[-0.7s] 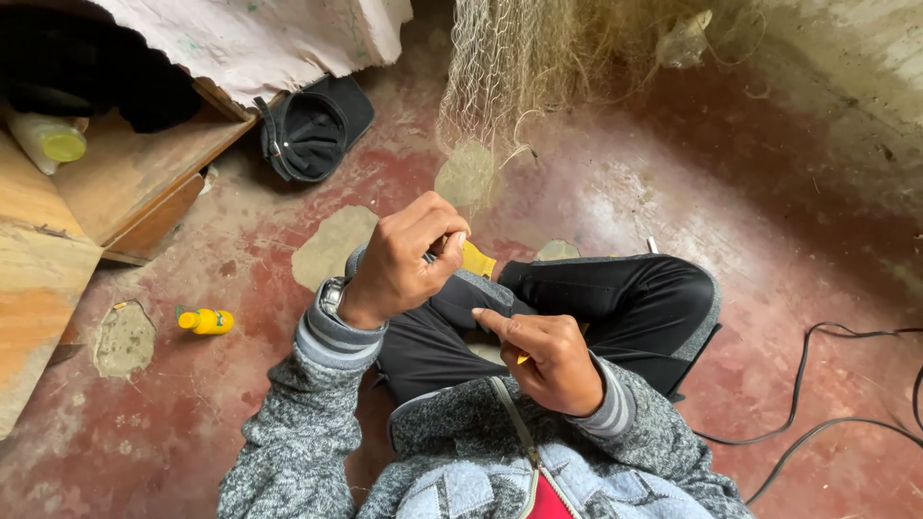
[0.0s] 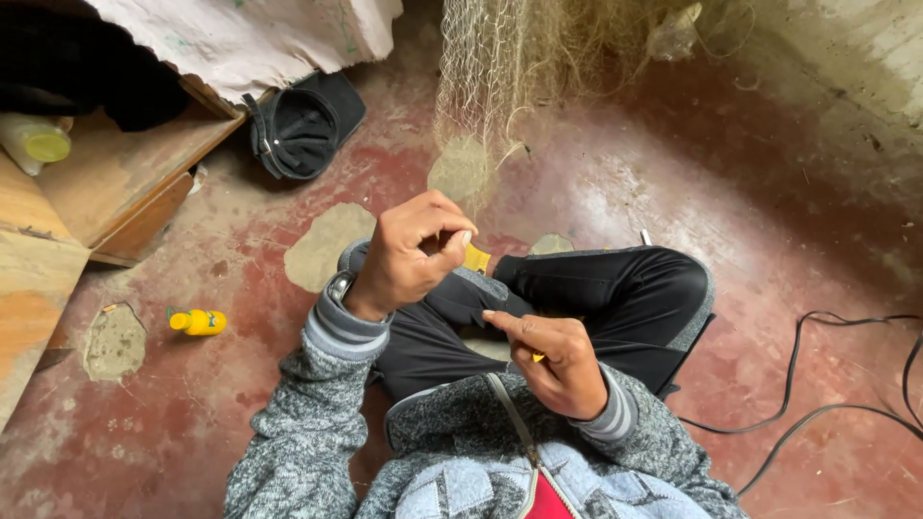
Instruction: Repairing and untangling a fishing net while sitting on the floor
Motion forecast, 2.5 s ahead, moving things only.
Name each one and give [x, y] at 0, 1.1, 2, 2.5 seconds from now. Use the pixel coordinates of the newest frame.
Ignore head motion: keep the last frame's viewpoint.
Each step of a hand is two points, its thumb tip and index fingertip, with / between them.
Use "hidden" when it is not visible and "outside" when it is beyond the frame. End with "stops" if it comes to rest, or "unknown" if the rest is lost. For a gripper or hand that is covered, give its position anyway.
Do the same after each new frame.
pale mesh fishing net: [493, 72] [544, 72] [533, 61] [527, 59]
small yellow tool: [538, 358] [602, 309] [553, 298] [564, 291]
left hand: [467, 230]/[474, 235] [540, 207]/[558, 208] [521, 178]/[527, 180] [513, 174]/[520, 180]
right hand: [514, 338]/[485, 315] [561, 292]/[546, 273] [541, 280]/[523, 251] [555, 276]/[531, 249]

